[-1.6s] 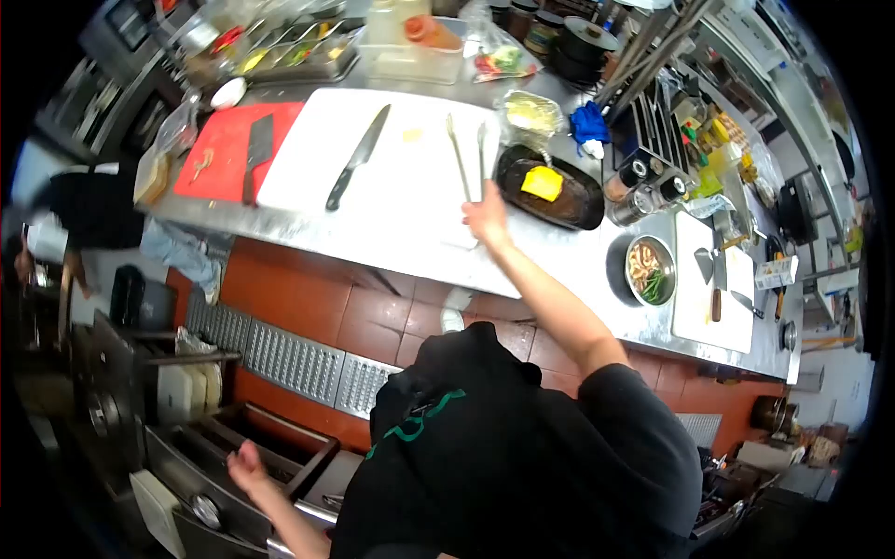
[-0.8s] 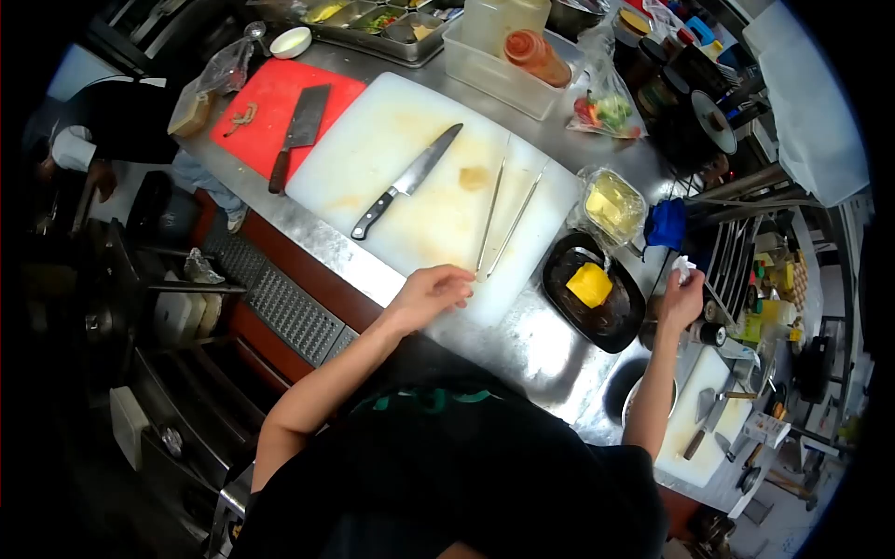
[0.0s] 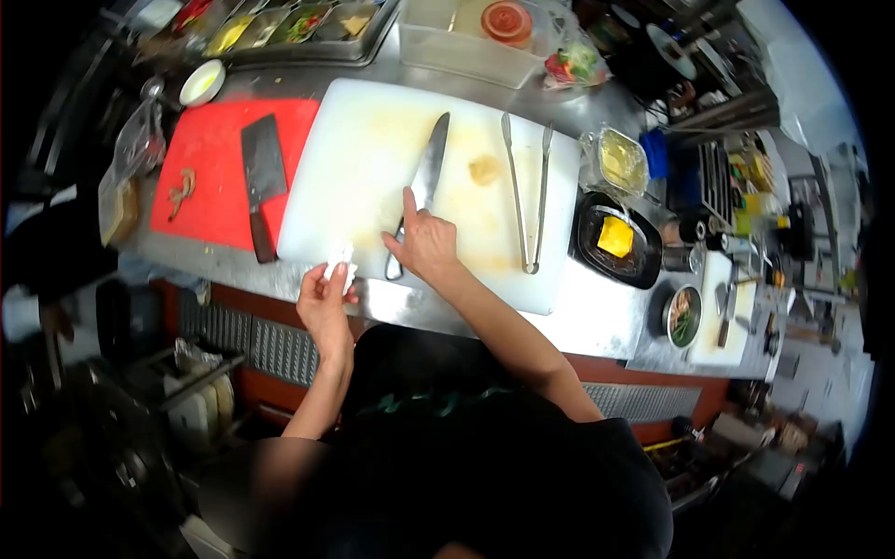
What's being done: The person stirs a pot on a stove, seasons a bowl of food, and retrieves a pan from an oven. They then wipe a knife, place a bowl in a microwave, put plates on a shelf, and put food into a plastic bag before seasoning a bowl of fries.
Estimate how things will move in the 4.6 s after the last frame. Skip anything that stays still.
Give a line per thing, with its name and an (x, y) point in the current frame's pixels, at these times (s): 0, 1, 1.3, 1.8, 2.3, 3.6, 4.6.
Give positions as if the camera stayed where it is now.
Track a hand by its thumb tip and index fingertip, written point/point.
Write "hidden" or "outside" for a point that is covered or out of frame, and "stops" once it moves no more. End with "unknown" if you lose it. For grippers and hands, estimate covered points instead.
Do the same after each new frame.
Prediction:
black-handled chef's knife: (421, 193) (501, 208) (425, 231) (474, 208) (548, 254) stops
small crumpled white tissue: (340, 270) (315, 243) (309, 241) (308, 242) (328, 253) (436, 434) (307, 368)
empty clear plastic bag: hidden hidden hidden hidden hidden (526, 525) (358, 414)
left hand: (339, 267)/(334, 265) (307, 241)/(315, 246) (297, 235)/(306, 242) (295, 235)/(302, 242) (318, 247)/(322, 248) (422, 420)/(404, 399) (304, 361)/(306, 347)
right hand: (392, 237)/(415, 192) (505, 257)/(521, 224) (460, 270)/(467, 232) (486, 261)/(500, 227) (745, 133)/(719, 127) (450, 401)/(397, 375) (506, 198)/(495, 179)

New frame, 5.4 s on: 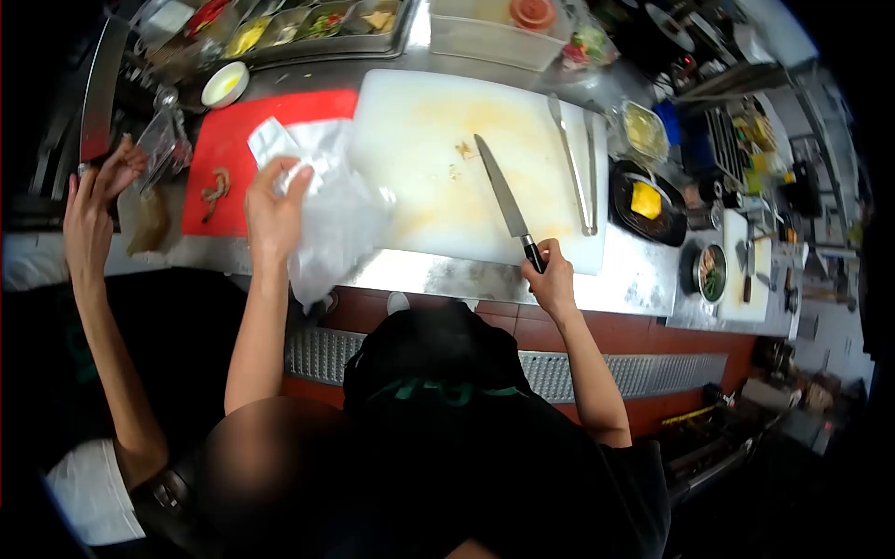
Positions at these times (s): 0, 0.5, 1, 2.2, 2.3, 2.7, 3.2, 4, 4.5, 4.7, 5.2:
black-handled chef's knife: (509, 205) (544, 179) (488, 163) (469, 195) (475, 206) (512, 207) (527, 223) (502, 213) (489, 203) (479, 205) (494, 214)
small crumpled white tissue: (295, 176) (341, 260) (372, 311) hidden hidden hidden hidden hidden hidden hidden hidden
empty clear plastic bag: (333, 224) (340, 149) (342, 157) stops
white paper towel: (275, 143) (292, 123) (303, 109) (333, 77) (434, 182) (458, 163) (467, 206) (439, 183) (474, 190) (465, 191) (487, 182)
left hand: (306, 170)/(298, 168) (360, 87)/(357, 80) (375, 309)/(371, 304) (328, 117)/(305, 112) (390, 186)/(383, 175) (437, 182)/(443, 170) (469, 216)/(455, 189) (431, 178)/(440, 169) (454, 197)/(469, 163) (473, 215)/(464, 180) (491, 175)/(488, 157)
right hand: (524, 261)/(538, 255) (552, 224)/(563, 198) (520, 206)/(516, 173) (498, 239)/(497, 204) (496, 242)/(496, 208) (521, 252)/(525, 230) (528, 278)/(531, 260) (523, 275)/(522, 242) (505, 268)/(511, 235) (495, 282)/(504, 248) (506, 294)/(517, 259)

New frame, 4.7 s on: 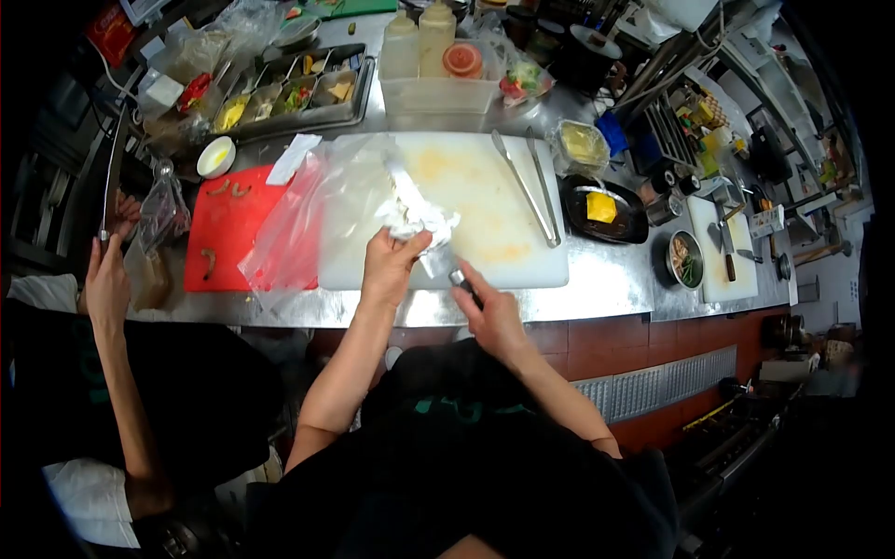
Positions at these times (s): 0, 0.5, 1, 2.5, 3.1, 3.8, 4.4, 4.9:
black-handled chef's knife: (429, 231) (443, 237) (463, 207) (480, 223) stops
empty clear plastic bag: (313, 221) (313, 221) (313, 221) (313, 221) (302, 347) (285, 517) (83, 413) (139, 408)
white paper towel: (417, 221) (432, 209) (446, 248) (228, 213) hidden hidden hidden hidden
white paper towel: (292, 158) (292, 158) (292, 158) (240, 189) hidden hidden hidden hidden
left hand: (428, 240)/(418, 214) (436, 204)/(433, 191) (431, 232)/(438, 225) (250, 209)/(237, 201) (297, 399)/(312, 371) (269, 558)/outside (191, 536)/(187, 533) (215, 515)/(219, 512)
right hand: (455, 294)/(459, 265) (464, 301)/(472, 272) (496, 278)/(501, 243) (321, 231)/(316, 192) (336, 404)/(299, 393) outside/(249, 555) (91, 470)/(80, 471) (123, 419)/(112, 415)

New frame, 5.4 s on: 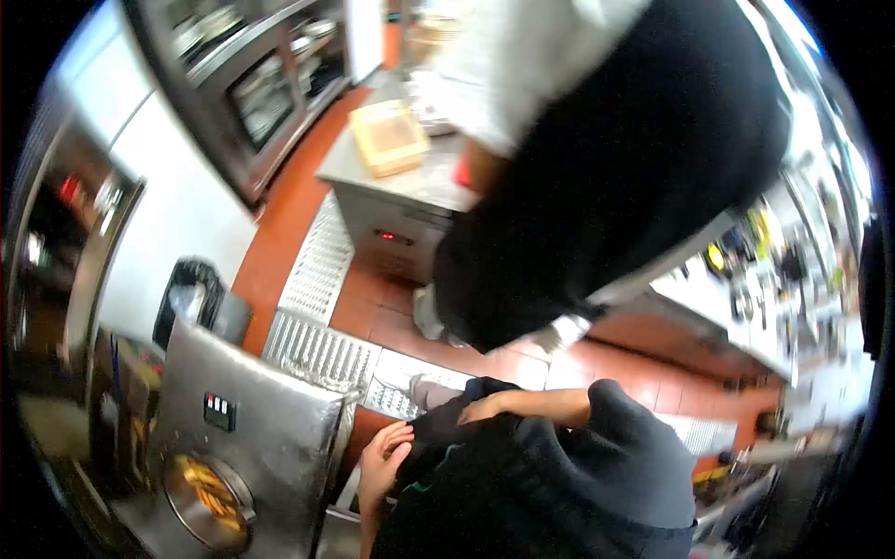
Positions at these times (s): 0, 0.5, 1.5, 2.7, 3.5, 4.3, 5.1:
small white bowl: hidden hidden (505, 100) (545, 106) (546, 63) (640, 186) (640, 182)
left hand: (409, 444)/(407, 425) (565, 384)/(569, 367) (497, 110)/(492, 120) (531, 113)/(523, 118) (534, 78)/(527, 62) (625, 178)/(614, 183) (629, 309)/(621, 312)
right hand: (461, 429)/(453, 423) (626, 326)/(624, 318) (667, 273)/(662, 271) (640, 285)/(638, 281) (639, 284)/(637, 280) (641, 320)/(641, 320) (658, 332)/(657, 328)

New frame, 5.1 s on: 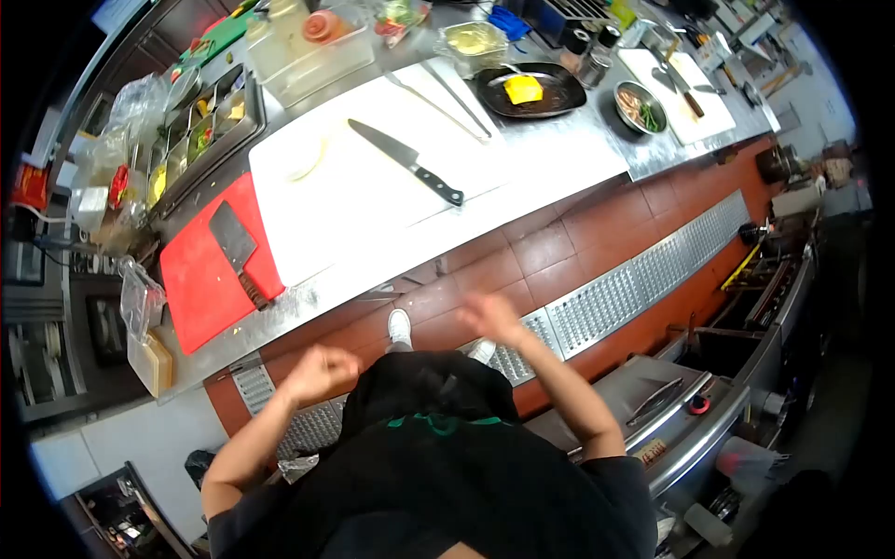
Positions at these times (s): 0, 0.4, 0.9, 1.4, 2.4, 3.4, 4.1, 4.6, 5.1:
shallow white dish of yellow sauce: hidden hidden hidden hidden (84, 62) hidden (105, 201) (184, 231) (193, 257)
left hand: (352, 371)/(355, 369) (282, 214)/(292, 210) (213, 249)/(227, 244) (142, 295)/(148, 288) (32, 302)/(29, 313) (31, 303)/(27, 311) (27, 296)/(25, 301) (60, 237)/(56, 222) (205, 317)/(210, 314)
right hand: (460, 312)/(464, 297) (430, 195)/(425, 175) (176, 45)/(157, 26) (110, 64)/(109, 40) unknown

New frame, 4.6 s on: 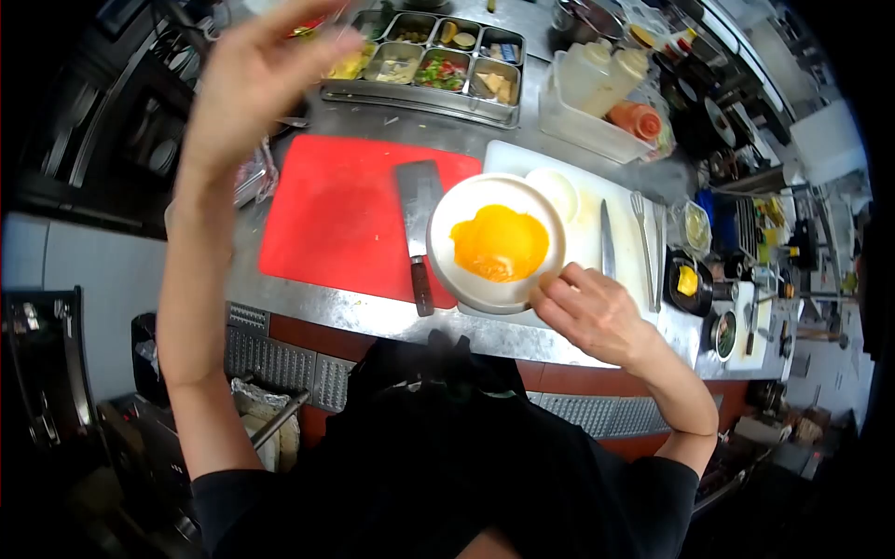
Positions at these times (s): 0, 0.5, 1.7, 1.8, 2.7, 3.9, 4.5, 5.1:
shallow white dish of yellow sauce: (496, 243) (363, 190) (354, 179) stops
stainless steel fridge door: hidden hidden (601, 413) (612, 433) (633, 413) hidden hidden hidden
left hand: (307, 32)/outside (341, 270)/(347, 269) (474, 403)/(472, 401) (502, 388)/(501, 385) (614, 304)/(606, 295) (495, 294)/(486, 253) (519, 293)/(514, 287) (511, 288)/(513, 289)
right hand: (554, 311)/(540, 296) (379, 228)/(377, 222) (567, 459)/(567, 457) (599, 473)/(601, 470) (633, 469)/(637, 469) (528, 316)/(536, 291) (519, 308)/(522, 301) (524, 300)/(526, 293)

